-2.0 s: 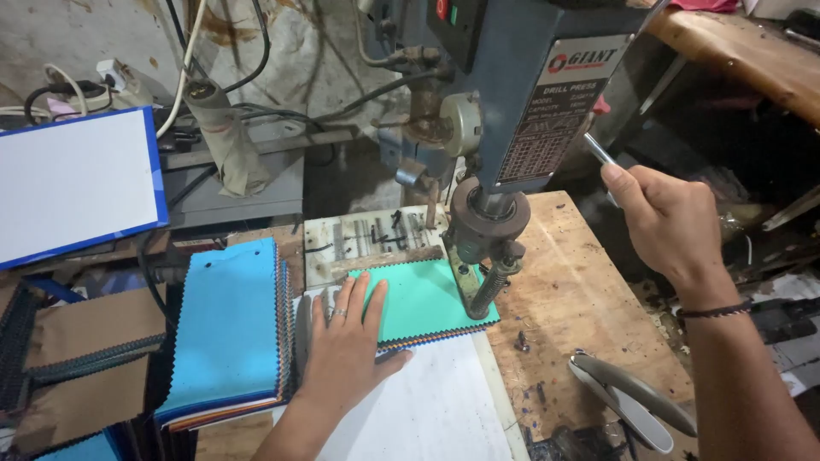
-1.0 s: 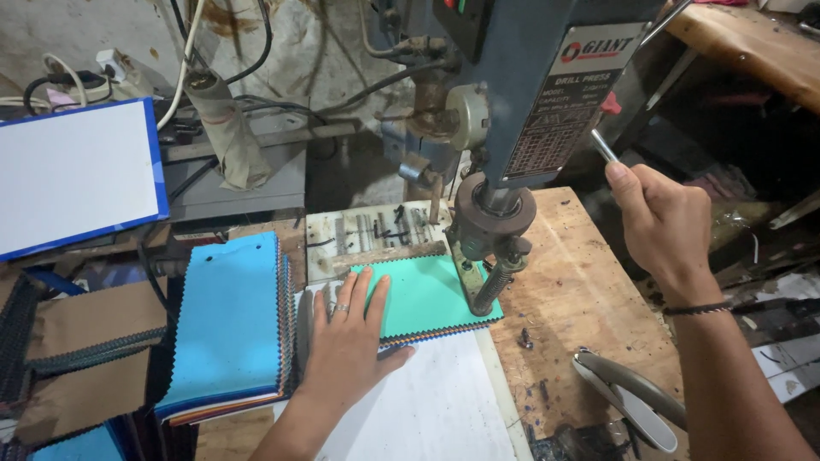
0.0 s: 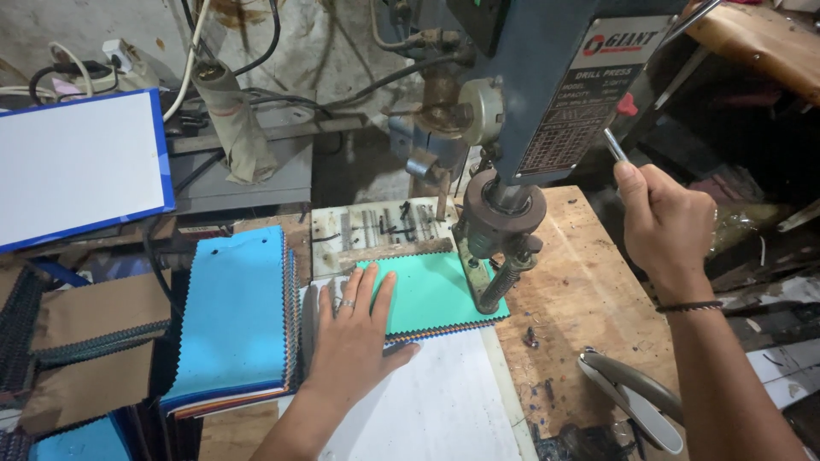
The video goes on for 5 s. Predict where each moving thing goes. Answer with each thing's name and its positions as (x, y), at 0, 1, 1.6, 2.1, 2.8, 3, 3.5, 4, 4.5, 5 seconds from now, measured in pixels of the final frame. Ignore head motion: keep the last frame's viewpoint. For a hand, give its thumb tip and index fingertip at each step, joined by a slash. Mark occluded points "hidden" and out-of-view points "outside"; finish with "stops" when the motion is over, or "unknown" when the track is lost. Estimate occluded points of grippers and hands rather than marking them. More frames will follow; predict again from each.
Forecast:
drill press feed handle with red knobs: (616, 147) (612, 147) (609, 149) (608, 153) (603, 154) stops
right hand: (629, 164)/(646, 217) (622, 165)/(635, 215) (615, 165)/(632, 213) (602, 165)/(605, 180) (592, 165)/(594, 165) (593, 164)/(590, 163) (588, 163)/(579, 171) (586, 160)/(578, 177) (586, 157)/(584, 186) (589, 160)/(582, 188)

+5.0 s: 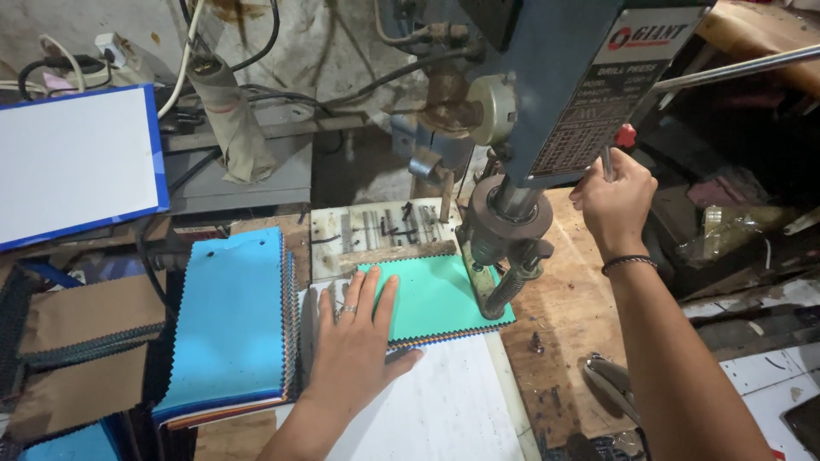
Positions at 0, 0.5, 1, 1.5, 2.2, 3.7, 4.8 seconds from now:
fabric swatch stack with green and blue faces: (427, 302) (427, 302) (426, 301) (428, 300) (416, 300) outside outside
drill press feed handle with red knobs: (607, 158) (606, 156) (601, 158) (603, 155) (605, 99) (621, 107) (621, 107)
left hand: (422, 354)/(393, 280) (422, 353)/(393, 280) (423, 353)/(394, 279) (423, 351)/(395, 278) (393, 352)/(384, 283) (429, 449)/(369, 430) outside
right hand: (599, 161)/(591, 189) (598, 160)/(597, 191) (594, 165)/(575, 188) (586, 158)/(597, 176) (703, 59)/(725, 22) outside/(560, 434) unknown

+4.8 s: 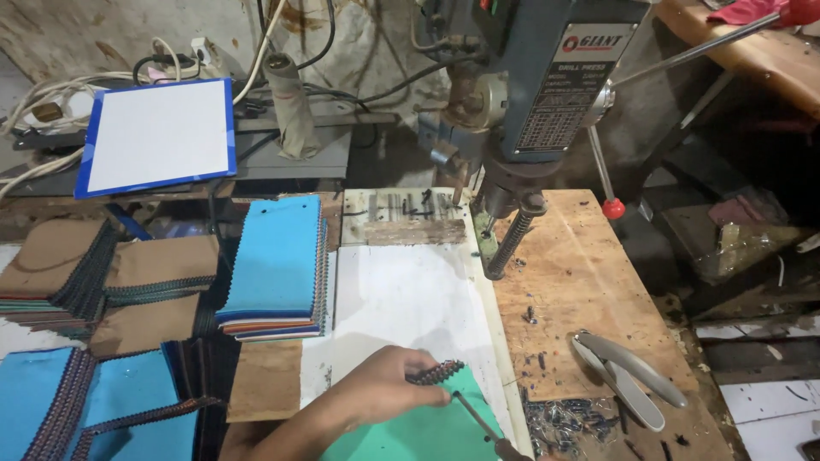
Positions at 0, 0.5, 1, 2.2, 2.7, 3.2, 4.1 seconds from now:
fabric swatch stack with green and blue faces: (416, 433) (417, 434) (418, 435) (422, 444) (429, 422) (415, 404) (418, 408)
left hand: (449, 395)/(441, 391) (450, 402)/(445, 388) (449, 401)/(443, 394) (443, 413)/(446, 373) outside/(365, 418) outside (388, 423)/(381, 373)

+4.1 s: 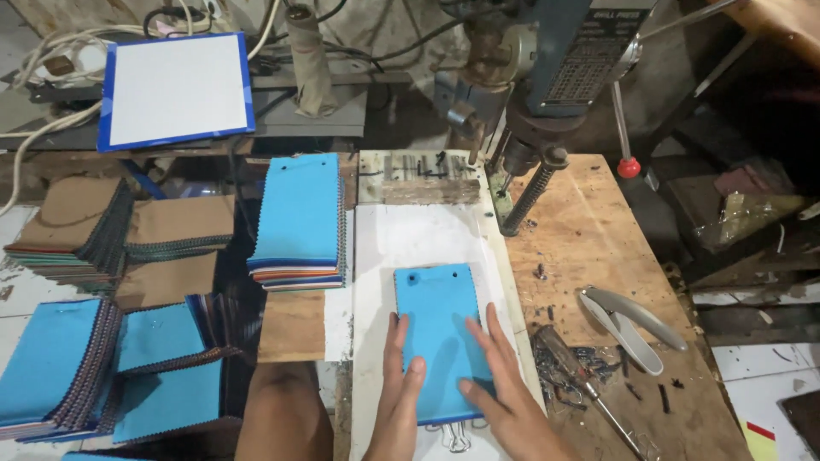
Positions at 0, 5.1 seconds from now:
left hand: (418, 351)/(406, 315) (392, 380)/(383, 333)
right hand: (460, 379)/(466, 319) (430, 366)/(447, 340)

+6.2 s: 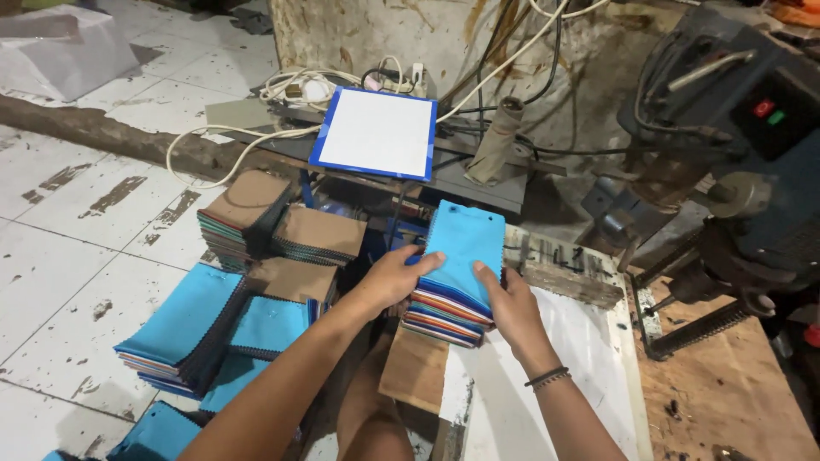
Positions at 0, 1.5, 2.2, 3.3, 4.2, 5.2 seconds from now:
brown-topped fabric swatch stack: (292, 282) (292, 282) (302, 280) (282, 293) outside outside
left hand: (442, 253)/(419, 246) (247, 398)/(253, 390) (278, 353)/(275, 341) (290, 306)/(283, 294) outside/(469, 453) unknown
right hand: (478, 262)/(477, 269) (291, 311)/(294, 310) (266, 289)/(244, 277) (301, 272)/(263, 260) outside outside

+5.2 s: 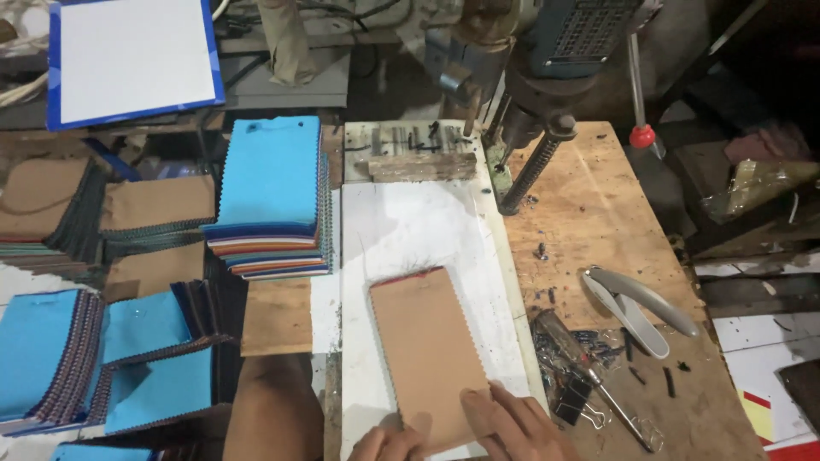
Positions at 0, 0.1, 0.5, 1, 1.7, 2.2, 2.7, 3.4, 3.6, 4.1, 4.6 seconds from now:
brown-topped fabric swatch stack: (432, 359) (430, 364) (428, 361) (433, 362) (412, 375) (407, 376) (402, 373) (402, 371) (401, 370) (405, 364) (409, 370)
gray plier stapler: (635, 306) (635, 306) (635, 306) (609, 294) (429, 342) (419, 335) (421, 336) (410, 330) (409, 334) (410, 331) (414, 344)
right hand: (487, 426)/(469, 394) (491, 431)/(472, 394) (491, 423)/(471, 394) (618, 297)/(615, 274) (437, 363)/(429, 320) (438, 356)/(421, 307) (432, 354)/(429, 318) (418, 353)/(407, 301) (418, 357)/(408, 310) (428, 350)/(418, 314) (426, 366)/(419, 321)

